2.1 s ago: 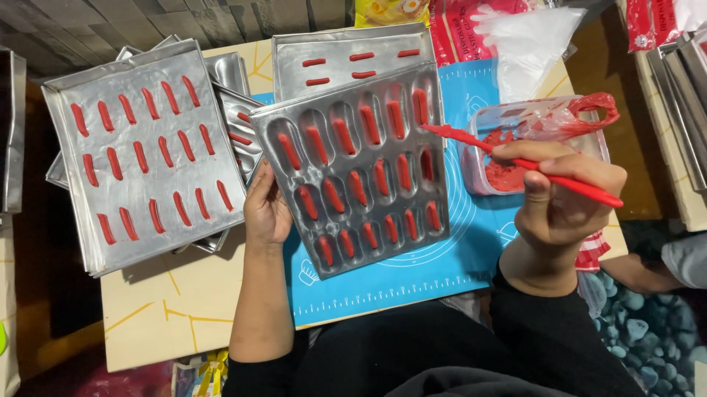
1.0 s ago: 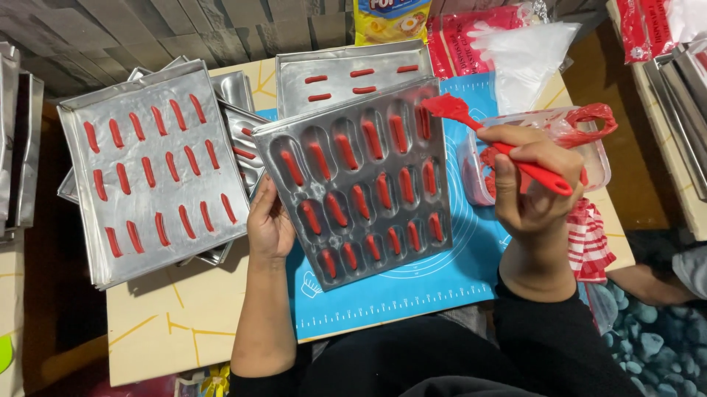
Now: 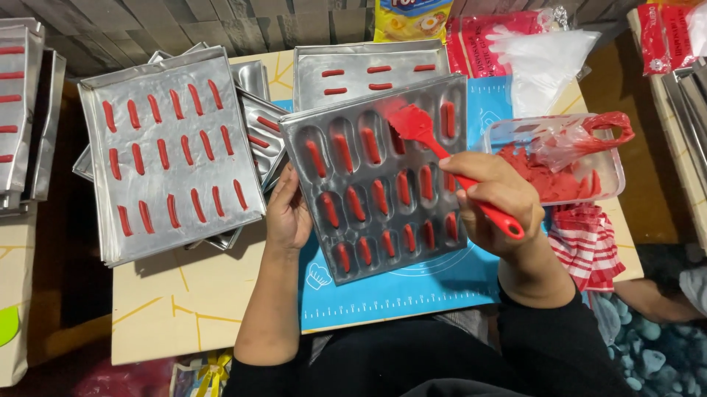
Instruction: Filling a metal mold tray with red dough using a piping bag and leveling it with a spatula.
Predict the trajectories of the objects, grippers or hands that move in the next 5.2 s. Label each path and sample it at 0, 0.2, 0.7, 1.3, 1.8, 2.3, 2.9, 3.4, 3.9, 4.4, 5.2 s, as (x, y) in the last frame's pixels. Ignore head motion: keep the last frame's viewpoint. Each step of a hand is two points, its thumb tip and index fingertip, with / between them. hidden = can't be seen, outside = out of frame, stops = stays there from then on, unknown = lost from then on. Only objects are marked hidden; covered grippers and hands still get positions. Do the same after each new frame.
metal mold tray with oval cavities: (381, 180) (381, 182) (375, 169) (381, 172) (382, 173) (363, 163) (362, 161) stops
red silicone spatula: (450, 164) (465, 163) (432, 195) (415, 218) (448, 219) (493, 173) (424, 181) (411, 185) stops
left hand: (291, 172)/(302, 158) (292, 172)/(301, 160) (285, 168)/(294, 158) (293, 172)/(301, 161) (295, 173)/(303, 163) (274, 169)/(279, 156) stops
right hand: (456, 191)/(469, 189) (474, 196)/(486, 194) (435, 214)/(445, 208) (422, 239)/(430, 235) (461, 245)/(473, 238) (495, 178)/(530, 165) (423, 190)/(428, 186) (414, 197)/(416, 196) stops

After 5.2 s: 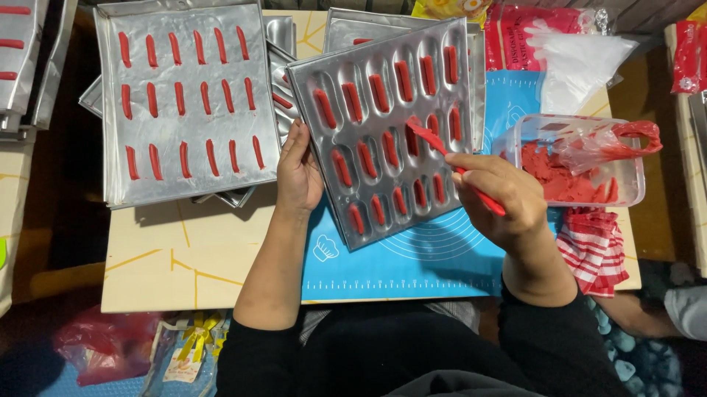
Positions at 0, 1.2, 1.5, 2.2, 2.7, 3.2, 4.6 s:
metal mold tray with oval cavities: (388, 135) (401, 141) (398, 141) (401, 142) (407, 138) (406, 139) (401, 144)
red silicone spatula: (453, 162) (520, 179) (521, 179) (515, 193) (584, 181) (628, 173) (486, 180)
left hand: (299, 128)/(305, 120) (310, 131)/(318, 119) (309, 130)/(317, 121) (313, 131)/(322, 120) (316, 132)/(325, 111) (315, 133)/(324, 113) (311, 136)/(320, 124)
right hand: (453, 172)/(462, 171) (538, 205)/(538, 192) (535, 208)/(533, 196) (519, 211)/(516, 193) (597, 193)/(599, 183) (650, 191)/(658, 184) (512, 199)/(496, 183)

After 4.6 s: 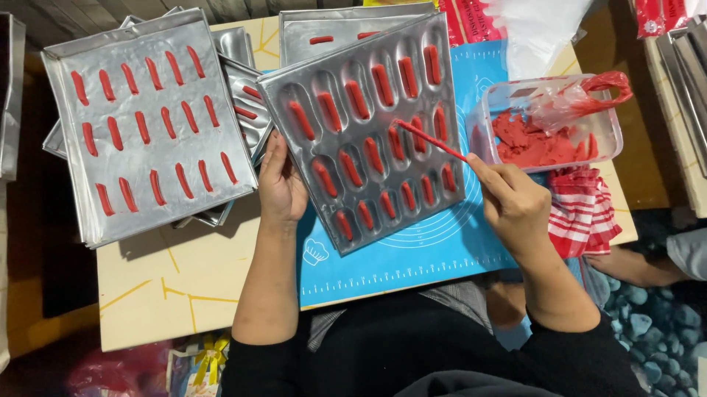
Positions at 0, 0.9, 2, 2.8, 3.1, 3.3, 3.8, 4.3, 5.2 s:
metal mold tray with oval cavities: (370, 133) (371, 135) (372, 134) (365, 131) (366, 131) (367, 131) (364, 130) (357, 130) (356, 128)
red silicone spatula: (458, 156) (468, 146) (454, 153) (503, 140) (496, 142) (488, 139) (510, 134) (554, 139) (427, 207)
left hand: (278, 141)/(285, 127) (280, 140)/(287, 128) (278, 142)/(287, 130) (274, 140)/(282, 124) (277, 141)/(282, 125) (279, 142)/(285, 128) (273, 138)/(279, 128) (266, 133)/(270, 123) (270, 132)/(279, 132)
right hand: (488, 170)/(468, 157) (500, 170)/(479, 149) (485, 172)/(469, 159) (528, 161)/(518, 140) (522, 164)/(511, 140) (515, 165)/(505, 141) (530, 166)/(523, 142) (571, 169)/(571, 147) (452, 216)/(442, 211)

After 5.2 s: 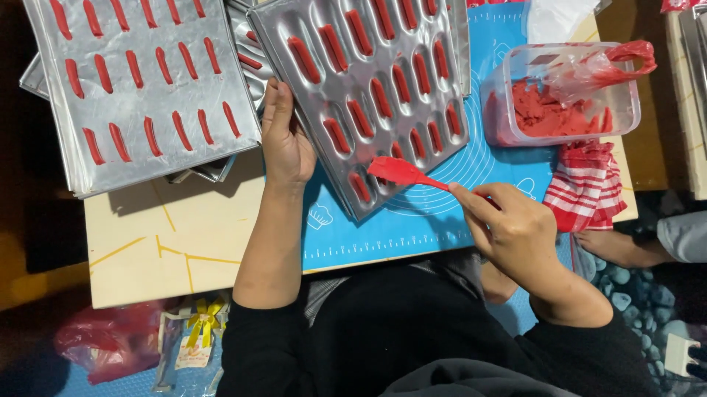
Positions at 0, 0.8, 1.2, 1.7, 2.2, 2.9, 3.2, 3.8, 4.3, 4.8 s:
red silicone spatula: (442, 185) (473, 165) (454, 174) (488, 158) (473, 166) (507, 156) (473, 168) (501, 153) (522, 152) (508, 149)
left hand: (275, 90)/(286, 90) (275, 94)/(279, 83) stops
right hand: (468, 196)/(458, 190) (499, 186)/(491, 169) (481, 191)/(471, 174) (517, 179)/(509, 163) (500, 186)/(493, 170) (532, 180)/(528, 163) (500, 185)/(490, 168) (527, 180)/(522, 158) (545, 172)/(542, 159) (532, 168)/(528, 152)

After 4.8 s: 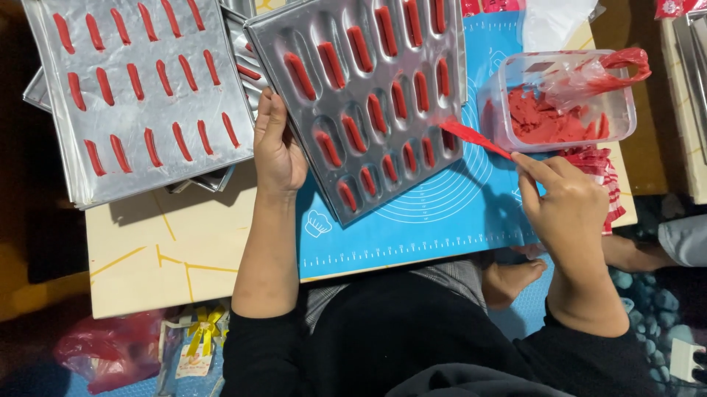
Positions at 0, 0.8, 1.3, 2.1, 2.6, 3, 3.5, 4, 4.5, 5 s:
metal mold tray with oval cavities: (367, 104) (377, 101) (391, 126) (393, 135) (393, 135) (394, 136) (396, 141) stops
red silicone spatula: (503, 152) (575, 131) (489, 142) (430, 149) (430, 150) (426, 150) (462, 139) (457, 143) (460, 143) (461, 148)
left hand: (274, 105)/(274, 93) (268, 101)/(272, 91) (290, 107)/(296, 102) (297, 110)/(298, 102) (298, 110)/(301, 101) (299, 110)/(302, 106) stops
right hand: (526, 170)/(522, 154) (588, 153)/(590, 137) (522, 175)/(509, 143) (472, 154)/(444, 142) (469, 159)/(447, 147) (463, 162)/(442, 148) (499, 150)/(487, 136) (496, 149)/(476, 139) (493, 151)/(478, 139) (496, 156)/(481, 144)

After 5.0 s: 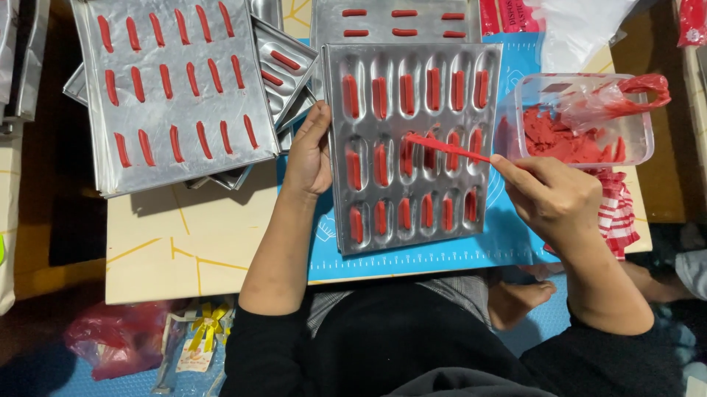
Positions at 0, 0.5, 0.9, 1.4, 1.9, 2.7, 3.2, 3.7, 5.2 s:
red silicone spatula: (478, 157) (481, 153) (480, 158) (468, 163) (469, 159) (468, 159) (495, 150) (477, 159) (450, 153)
right hand: (512, 166)/(498, 154) (513, 161)/(500, 151) (514, 168)/(502, 155) (504, 173)/(487, 158) (496, 172)/(485, 159) (499, 172)/(487, 157) (526, 169)/(515, 150) (502, 171)/(497, 160) (482, 159)/(467, 145)

